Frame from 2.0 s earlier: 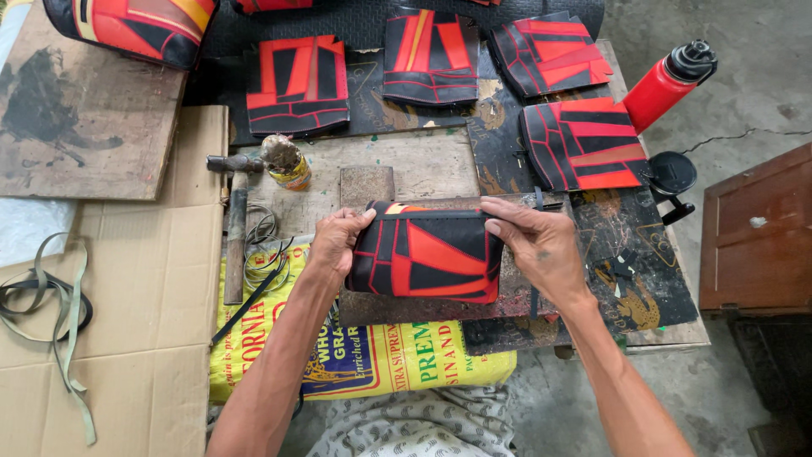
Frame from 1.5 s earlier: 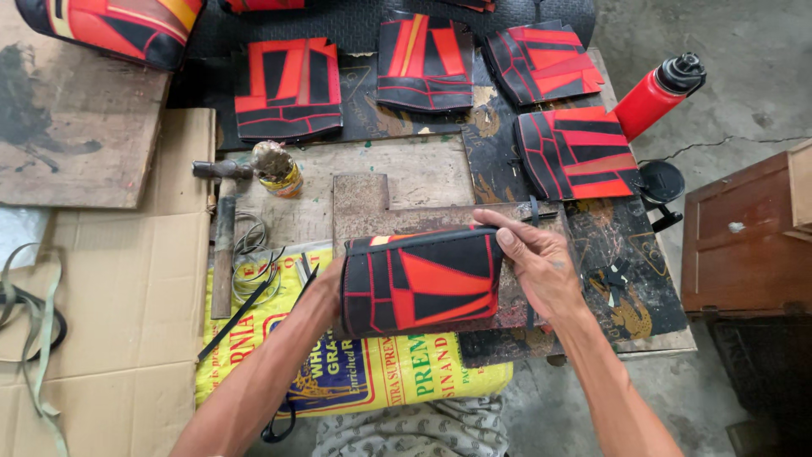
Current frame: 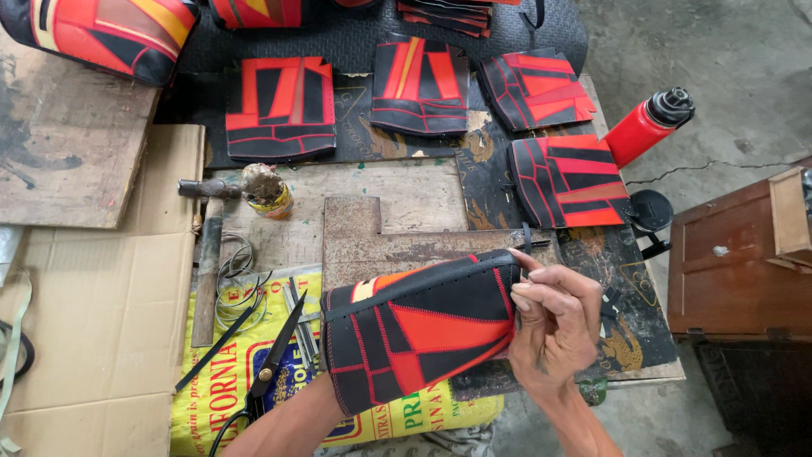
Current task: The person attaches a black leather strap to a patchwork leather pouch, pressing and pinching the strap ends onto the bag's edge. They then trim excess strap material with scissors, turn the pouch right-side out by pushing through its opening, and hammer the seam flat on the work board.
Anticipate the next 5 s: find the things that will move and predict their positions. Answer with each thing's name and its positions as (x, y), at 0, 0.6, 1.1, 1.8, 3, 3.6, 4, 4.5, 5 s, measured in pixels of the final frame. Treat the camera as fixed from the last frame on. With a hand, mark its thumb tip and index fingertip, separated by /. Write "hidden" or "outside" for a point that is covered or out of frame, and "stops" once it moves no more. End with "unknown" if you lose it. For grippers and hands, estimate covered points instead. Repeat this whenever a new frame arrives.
red and black patchwork leather pouch: (419, 328) (412, 342) (409, 344) (395, 360) (393, 365) (392, 376) (360, 373) (366, 387) (355, 393)
left hand: (432, 324)/(452, 320) (421, 330)/(441, 326) (412, 337)/(432, 331) (412, 350)/(433, 343) (398, 365)/(420, 356) (387, 381)/(407, 373) (371, 390)/(392, 380) (362, 412)/(383, 401) (354, 417)/(375, 406)
right hand: (522, 286)/(521, 282) (499, 312)/(497, 293) (497, 259)/(463, 257) (485, 306)/(456, 272) (488, 290)/(459, 281) (477, 309)/(443, 269) (479, 349)/(452, 276) (491, 327)/(448, 293) (468, 338)/(450, 285)

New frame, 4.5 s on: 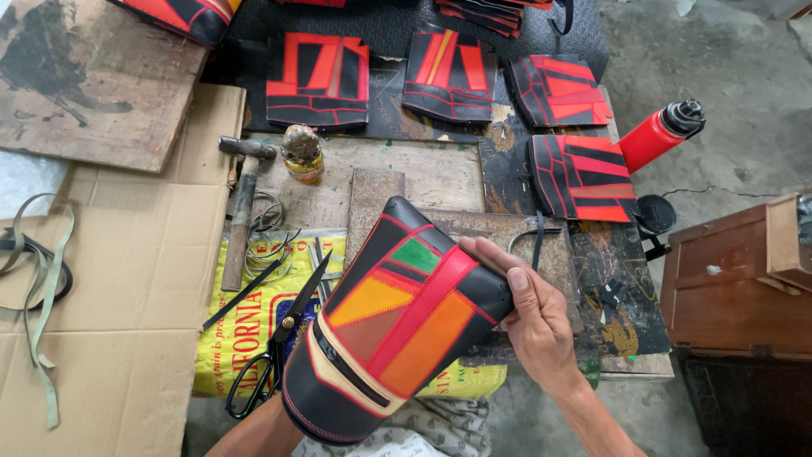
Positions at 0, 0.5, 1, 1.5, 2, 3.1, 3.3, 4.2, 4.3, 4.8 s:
red and black patchwork leather pouch: (396, 320) (385, 326) (390, 310) (411, 242) (436, 224) (451, 198) (451, 199) (442, 215) stops
black scissors: (284, 329) (284, 329) (284, 329) (284, 329) (284, 329) (304, 303) (273, 305) (166, 261) stops
bunch of thin leather strips: (318, 264) (318, 264) (318, 264) (318, 264) (318, 264) (318, 264) (318, 264) (317, 176) (325, 178) (306, 187)
left hand: (395, 336)/(414, 328) (387, 340)/(407, 332) (409, 315)/(429, 308) (424, 262)/(438, 260) (445, 245)/(452, 239) (317, 296)/(301, 294) (288, 273)/(269, 272) (312, 205)/(300, 208) (314, 203)/(306, 208) (303, 211)/(297, 221)
right hand: (518, 267)/(478, 242) (495, 279)/(477, 239) (521, 274)/(478, 243) (527, 242)/(506, 208) (453, 268)/(460, 229) (473, 245)/(480, 228) (470, 244)/(478, 229) (478, 288)/(480, 274) (470, 280)/(471, 268) (343, 244)/(337, 229)

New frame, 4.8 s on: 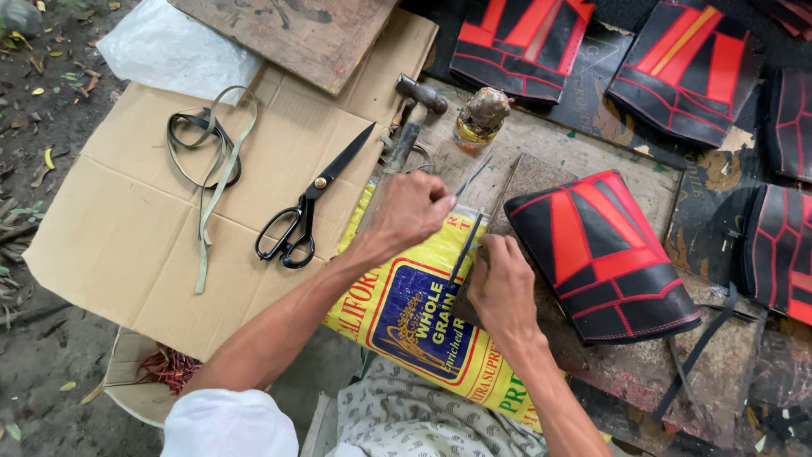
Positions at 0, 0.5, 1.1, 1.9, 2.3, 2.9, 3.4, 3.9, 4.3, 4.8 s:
red and black patchwork leather pouch: (601, 258) (601, 258) (601, 258) (601, 258) (601, 258) (592, 265) (608, 326) (640, 260) (612, 279) (568, 284)
short black leather strap: (466, 248) (462, 247) (463, 256) (497, 365) (524, 415) (518, 344) (502, 317) (658, 186) (652, 245) hidden
bunch of thin leather strips: (472, 178) (463, 209) (442, 249) (441, 234) stops
left hand: (453, 198)/(442, 204) (455, 218)/(455, 210) (477, 212)/(475, 215) (479, 177)/(477, 186) (472, 192)/(487, 184) (501, 346)/(505, 343) (483, 327)/(488, 316) (599, 204)/(606, 214) (614, 259)/(626, 250) (599, 284)/(593, 290)
right hand: (482, 250)/(483, 232) (471, 238)/(482, 198) (480, 225)/(502, 209) (513, 378)/(544, 398) (574, 398)/(597, 383) (674, 348)/(720, 320) (693, 313)/(697, 278) (682, 210)/(678, 179) (694, 234)/(694, 195) (720, 290)/(717, 258)

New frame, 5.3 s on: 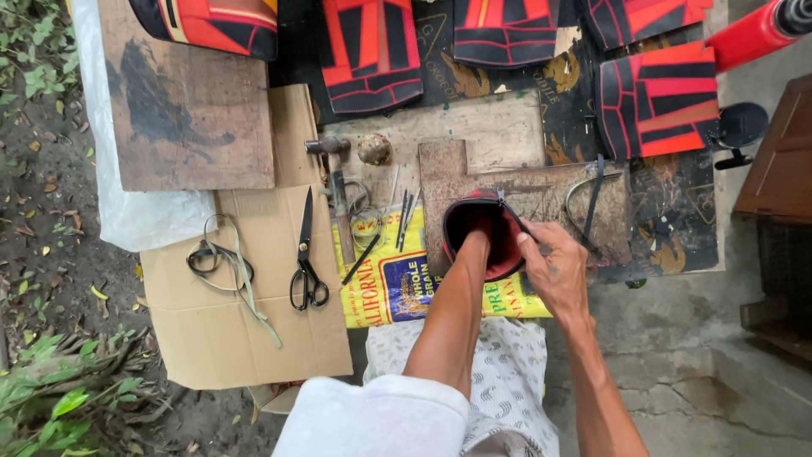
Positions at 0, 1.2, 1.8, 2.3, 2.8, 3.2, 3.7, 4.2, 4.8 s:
left hand: (502, 197)/(517, 203) (505, 205)/(527, 214) (507, 206)/(527, 216) (509, 208)/(528, 217) (512, 212)/(529, 222) (513, 213)/(528, 221) stops

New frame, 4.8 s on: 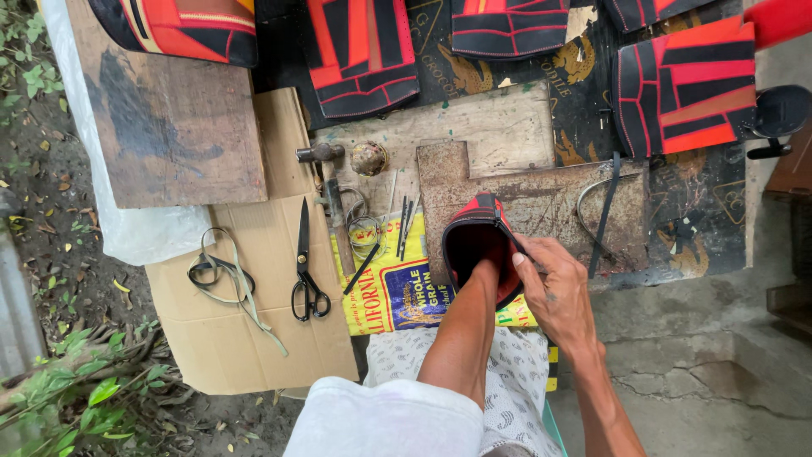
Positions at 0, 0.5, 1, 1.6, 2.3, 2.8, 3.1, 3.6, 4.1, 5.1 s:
red and black patchwork leather pouch: (482, 248) (473, 242) (471, 246) (478, 241) (475, 231) (470, 222) (470, 219) (472, 221) (478, 221) (462, 221)
left hand: (525, 224)/(536, 230) (527, 216)/(536, 222) (509, 235)/(503, 229) (526, 240)/(523, 232) (478, 226)/(475, 225) (472, 219)/(469, 219) (472, 218)/(468, 218) (474, 217)/(469, 217) (494, 266)/(493, 265) (493, 253)/(492, 253)
right hand: (520, 254)/(517, 232) (515, 254)/(512, 232) (511, 252)/(507, 227) (515, 265)/(538, 223) (510, 270)/(509, 223) (510, 256)/(507, 212) (511, 251)/(508, 209) (513, 251)/(508, 210) (514, 250)/(515, 206) (504, 243)/(499, 197)

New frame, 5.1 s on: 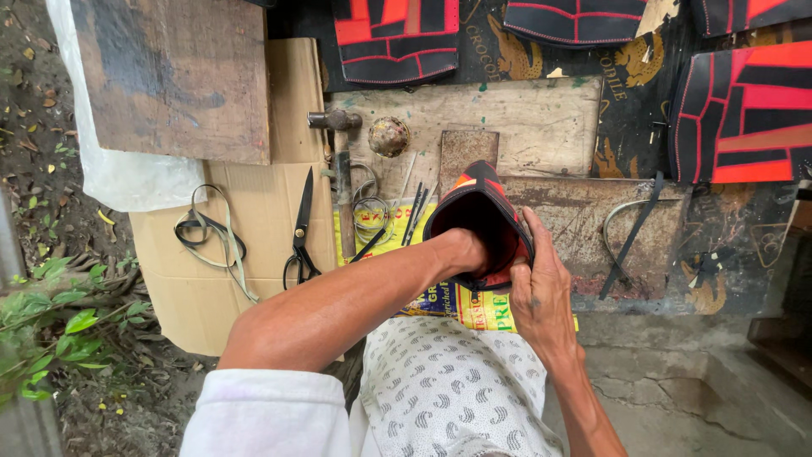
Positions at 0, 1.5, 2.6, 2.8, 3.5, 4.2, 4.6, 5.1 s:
red and black patchwork leather pouch: (480, 226) (486, 222) (485, 222) (483, 221) (483, 221) (470, 223) (472, 233) (493, 235)
wooden-handled hammer: (341, 175) (341, 175) (341, 175) (341, 175) (341, 175) (341, 175) (345, 179) (306, 171)
left hand: (506, 263)/(503, 262) (509, 243)/(502, 239) (511, 238)/(503, 234) (511, 237)/(503, 233) (505, 234)/(496, 229) (473, 256)/(476, 254) (356, 128)/(340, 128) (326, 130)/(319, 116)
right hand: (526, 263)/(529, 210) (526, 238)/(525, 196) (518, 216)/(514, 199) (517, 218)/(511, 198) (518, 219)/(510, 193) (496, 302)/(496, 265) (481, 284)/(489, 265) (483, 294)/(491, 270)

